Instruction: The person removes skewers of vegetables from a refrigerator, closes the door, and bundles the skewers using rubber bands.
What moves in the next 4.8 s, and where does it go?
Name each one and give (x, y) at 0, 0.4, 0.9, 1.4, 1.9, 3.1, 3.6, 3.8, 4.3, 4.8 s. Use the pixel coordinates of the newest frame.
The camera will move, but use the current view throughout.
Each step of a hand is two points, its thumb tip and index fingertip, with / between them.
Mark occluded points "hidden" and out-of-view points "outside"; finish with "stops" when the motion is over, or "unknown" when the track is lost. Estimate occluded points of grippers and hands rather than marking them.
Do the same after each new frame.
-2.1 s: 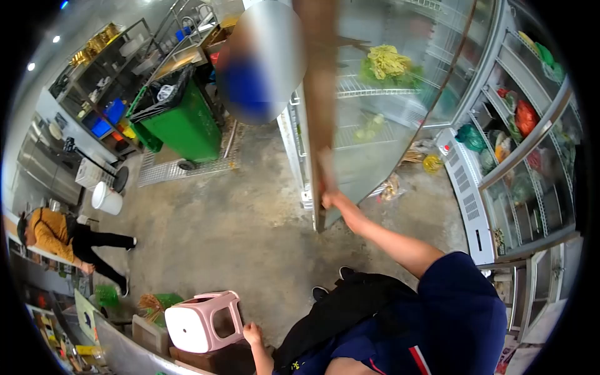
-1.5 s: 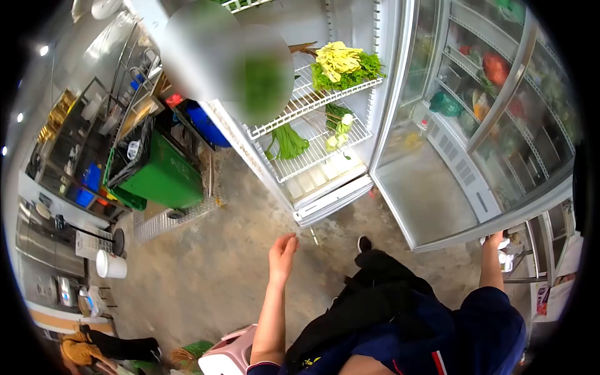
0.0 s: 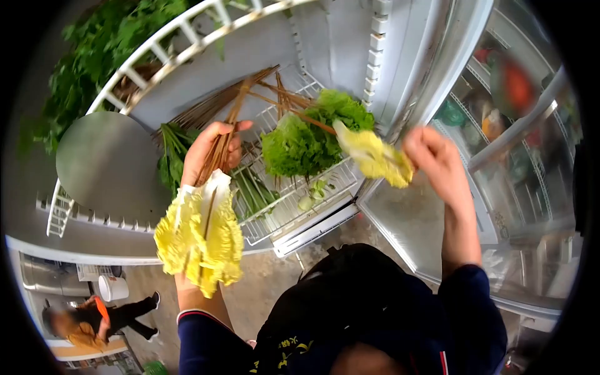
yellow cabbage skewers: (204, 211) (258, 224) (229, 250) (213, 266) (223, 271) (310, 138) (315, 140) stops
green lettuce skewers: (339, 112) (339, 112) (331, 125) (346, 108) (327, 122) (440, 247) (435, 210) (378, 210) (216, 263) (211, 354)
green lettuce skewers: (292, 145) (292, 145) (292, 145) (292, 145) (292, 145) (408, 256) (393, 200) (335, 208) (268, 228) (334, 262)
left hand: (228, 126)/(248, 125) (236, 138)/(247, 135) (196, 227)/(206, 229) (205, 253)/(213, 252) (214, 255)/(218, 252) (287, 74)/(277, 84) (288, 267)/(288, 243) (287, 302)/(279, 299) (301, 330)/(308, 330) (297, 366)/(300, 357)
right hand: (408, 143)/(406, 151) (326, 165)/(327, 157) (288, 105)/(293, 93) (292, 79)/(294, 84) (265, 112)/(284, 104) (401, 189)/(395, 141) (334, 259)/(299, 233) (303, 288)/(276, 276) (314, 332)/(310, 320) (333, 333)/(323, 328)

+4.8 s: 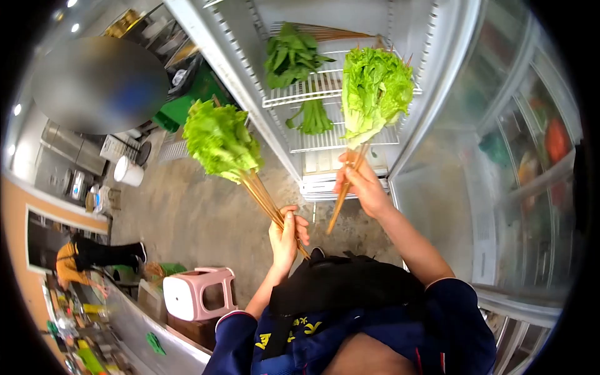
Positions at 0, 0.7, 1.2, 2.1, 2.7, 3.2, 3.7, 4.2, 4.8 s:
green lettuce skewers: (228, 150) (191, 150) (179, 160) (159, 186) (176, 159) (165, 140) (159, 148) (177, 128) (197, 189)
green lettuce skewers: (373, 101) (305, 99) (298, 98) (339, 65) (333, 69) stops
left hand: (290, 214)/(296, 210) (228, 207)/(236, 210) (225, 186)/(232, 202) (202, 196)/(211, 209) (228, 172)/(235, 184) (214, 149)/(226, 151) (188, 162)/(200, 167) (194, 154)/(201, 162) (213, 201)/(219, 206)
right hand: (348, 168)/(341, 161) (314, 156)/(309, 153) (350, 126)/(345, 110) (357, 35)/(346, 37) (356, 55)/(345, 42) (260, 145)/(257, 145) (242, 174)/(239, 174) (235, 170)/(236, 169) (314, 144)/(313, 142)

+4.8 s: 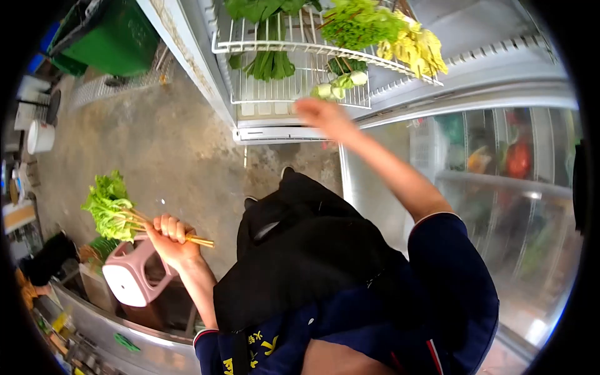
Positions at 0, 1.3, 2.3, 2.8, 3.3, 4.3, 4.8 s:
green lettuce skewers: (116, 210) (158, 225) (143, 199) (100, 182) (94, 239) (92, 219) (87, 209)
dark frilly greens skewers: (347, 66) (361, 38) (408, 124) (221, 184) (122, 183) (128, 156) (120, 152)
left hand: (145, 221)/(159, 230) (181, 242)/(190, 249) (176, 226)/(188, 234) (169, 235)/(176, 221) (162, 254)/(165, 242) (196, 242)/(189, 228) (175, 218)/(180, 221)
right hand: (301, 116)/(295, 109) (379, 23)/(385, 25) (426, 125)/(437, 134) (220, 154)/(207, 140) (150, 206)/(149, 191) (155, 201)/(150, 191) (218, 189)/(201, 169)

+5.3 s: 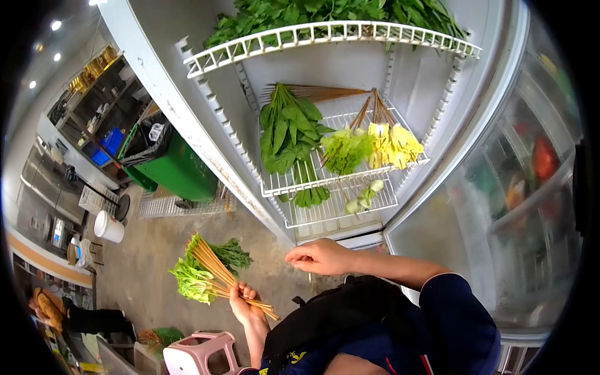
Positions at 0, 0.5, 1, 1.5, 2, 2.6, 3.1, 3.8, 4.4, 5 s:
green lettuce skewers: (195, 281) (198, 289) (208, 282) (204, 287) (207, 285) (204, 291) (189, 300) (148, 294) (148, 293) (165, 275)
dark frilly greens skewers: (217, 260) (213, 261) (225, 251) (217, 255) (222, 258) (215, 260) (196, 269) (177, 268) (166, 267) (183, 252)
water spinach skewers: (417, 13) (417, 13) (417, 13) (417, 13) outside outside (565, 179) (274, 249) (214, 241) (227, 235)
water spinach skewers: hidden hidden hidden hidden hidden (403, 4) (403, 4) (403, 4) (403, 4) outside
left hand: (234, 283)/(237, 287) (228, 288)/(233, 290) (238, 279)/(242, 281) (235, 280)/(244, 287) (241, 277)/(249, 281) (234, 282)/(241, 288) (219, 299)/(223, 297) (223, 330)/(228, 320) (217, 308)/(208, 295) unknown
right hand: (298, 267)/(289, 261) (288, 274)/(280, 269) (304, 261)/(296, 254) outside outside outside unknown

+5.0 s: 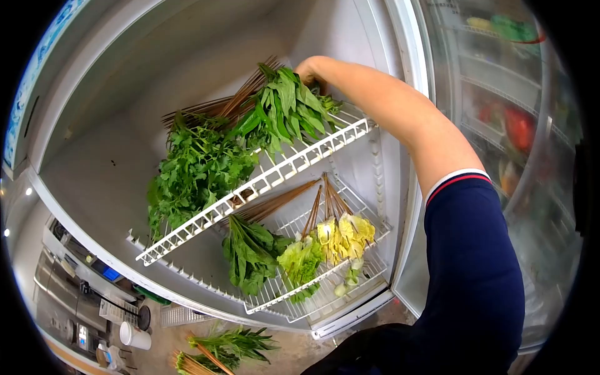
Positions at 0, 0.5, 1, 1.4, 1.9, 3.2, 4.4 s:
green lettuce skewers: outside (193, 372) outside outside outside outside outside
dark frilly greens skewers: (192, 366) (201, 357) (207, 359) (209, 357) (211, 358) outside (202, 371)
water spinach skewers: (229, 347) (237, 339) (238, 341) (241, 340) (243, 340) (237, 359) (227, 354)
water spinach skewers: (280, 99) (277, 94) (284, 95) (285, 96) (285, 93) (265, 213) (265, 213)

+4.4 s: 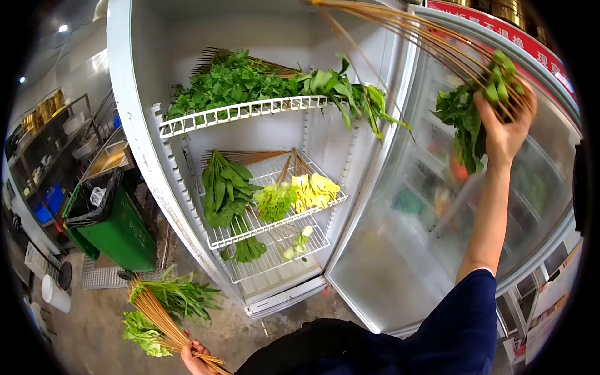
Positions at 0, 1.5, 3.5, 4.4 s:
green lettuce skewers: (148, 335) (124, 300) hidden hidden
dark frilly greens skewers: (155, 309) (148, 152) hidden outside
water spinach skewers: (180, 295) (192, 135) (162, 366) (126, 371)
water spinach skewers: (352, 94) (352, 94) (310, 75) (246, 126)
broad-leaf mustard greens skewers: (478, 103) (363, 50) (67, 281) (97, 285)
left hand: (188, 342)/(192, 341) (259, 210)/(247, 204) outside outside
right hand: (480, 91)/(513, 77) (414, 44)/outside (297, 57)/(303, 44) (193, 269)/(178, 249)

